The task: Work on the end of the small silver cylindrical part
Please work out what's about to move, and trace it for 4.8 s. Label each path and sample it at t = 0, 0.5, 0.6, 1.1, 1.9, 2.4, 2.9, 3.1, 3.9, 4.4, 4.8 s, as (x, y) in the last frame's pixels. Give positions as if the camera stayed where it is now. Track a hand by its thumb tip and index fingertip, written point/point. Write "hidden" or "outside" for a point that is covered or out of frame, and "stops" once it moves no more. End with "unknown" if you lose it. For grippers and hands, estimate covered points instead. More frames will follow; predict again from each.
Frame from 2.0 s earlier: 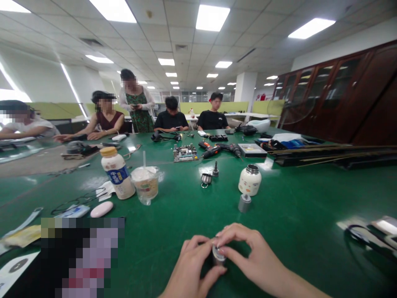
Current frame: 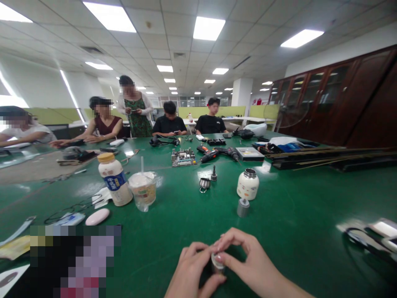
right hand: (216, 254)/(217, 253) (229, 252)/(222, 242) (230, 245)/(225, 239) (224, 236)/(226, 234) (219, 254)/(218, 255) (217, 257)/(212, 246) (226, 251)/(220, 238) (223, 254)/(216, 239) (221, 243)/(220, 237) (221, 245)/(222, 236) (224, 233)/(226, 228)

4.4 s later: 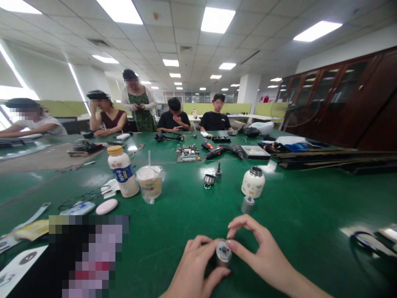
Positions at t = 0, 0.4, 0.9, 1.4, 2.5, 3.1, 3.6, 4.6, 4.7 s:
right hand: (226, 240)/(227, 231) (229, 229)/(232, 224) (228, 235)/(228, 231) (228, 237)/(228, 230) (224, 245)/(223, 245) (224, 245)/(224, 240) (230, 228)/(232, 226) (226, 236)/(226, 229) (228, 231)/(229, 226)

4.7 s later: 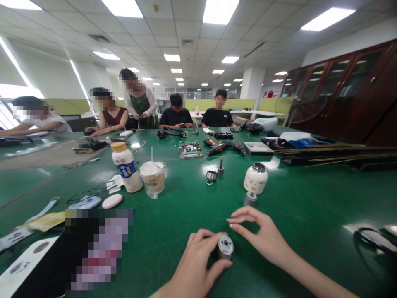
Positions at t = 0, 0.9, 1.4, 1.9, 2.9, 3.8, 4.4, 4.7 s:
right hand: (231, 225)/(231, 220) (233, 230)/(232, 220) (235, 223)/(233, 219) (225, 240)/(223, 239) (233, 224)/(232, 221) (227, 236)/(227, 232) (230, 231)/(231, 229) (227, 236)/(229, 233)

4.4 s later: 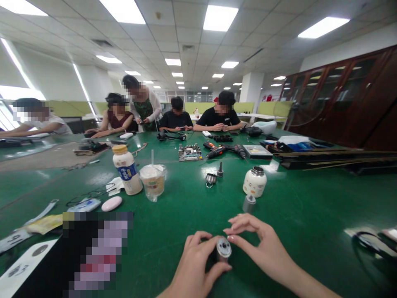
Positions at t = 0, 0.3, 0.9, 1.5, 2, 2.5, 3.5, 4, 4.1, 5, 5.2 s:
left hand: (228, 267)/(228, 243) (227, 266)/(229, 243) (227, 267)/(227, 244) (226, 265)/(230, 241) (227, 266)/(228, 244) (228, 268)/(228, 243) (226, 268)/(227, 243) (227, 268)/(227, 245) (228, 269)/(227, 246) (216, 260)/(220, 240) (218, 260)/(221, 239)
right hand: (229, 234)/(230, 232) (226, 239)/(228, 236) (232, 226)/(233, 223) (225, 242)/(226, 240) (229, 229)/(229, 227) (226, 239)/(227, 237) (232, 229)/(231, 227) (224, 242)/(223, 245) (224, 240)/(225, 240) (229, 232)/(227, 231) (226, 231)/(226, 229)

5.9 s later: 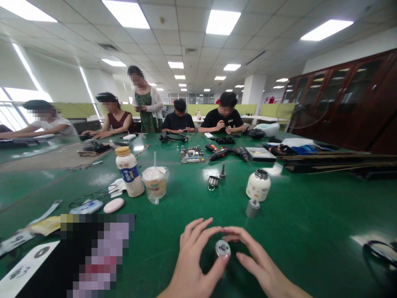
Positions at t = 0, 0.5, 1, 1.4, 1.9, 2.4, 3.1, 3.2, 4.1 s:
left hand: (219, 255)/(222, 231) (209, 232)/(215, 230) (208, 236)/(211, 233) (225, 248)/(231, 246) (223, 246)/(229, 246) (222, 249)/(229, 235) (210, 235)/(211, 220) (216, 237)/(216, 223) (222, 251)/(229, 232)
right hand: (236, 249)/(226, 232) (222, 268)/(215, 246) (222, 268)/(215, 245) (221, 268)/(215, 248) (221, 267)/(215, 245) (222, 268)/(216, 247) (224, 271)/(216, 246) (223, 270)/(216, 246) (220, 269)/(216, 250)

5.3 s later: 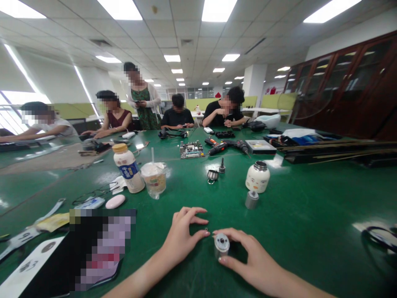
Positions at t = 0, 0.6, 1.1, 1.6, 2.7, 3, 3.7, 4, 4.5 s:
left hand: (209, 231)/(207, 213) (223, 241)/(224, 225) (213, 239)/(222, 220) (216, 229)/(217, 219) (217, 242)/(222, 220) (214, 225)/(213, 214) (222, 235)/(218, 212) (216, 242)/(225, 217) (214, 225)/(213, 213)

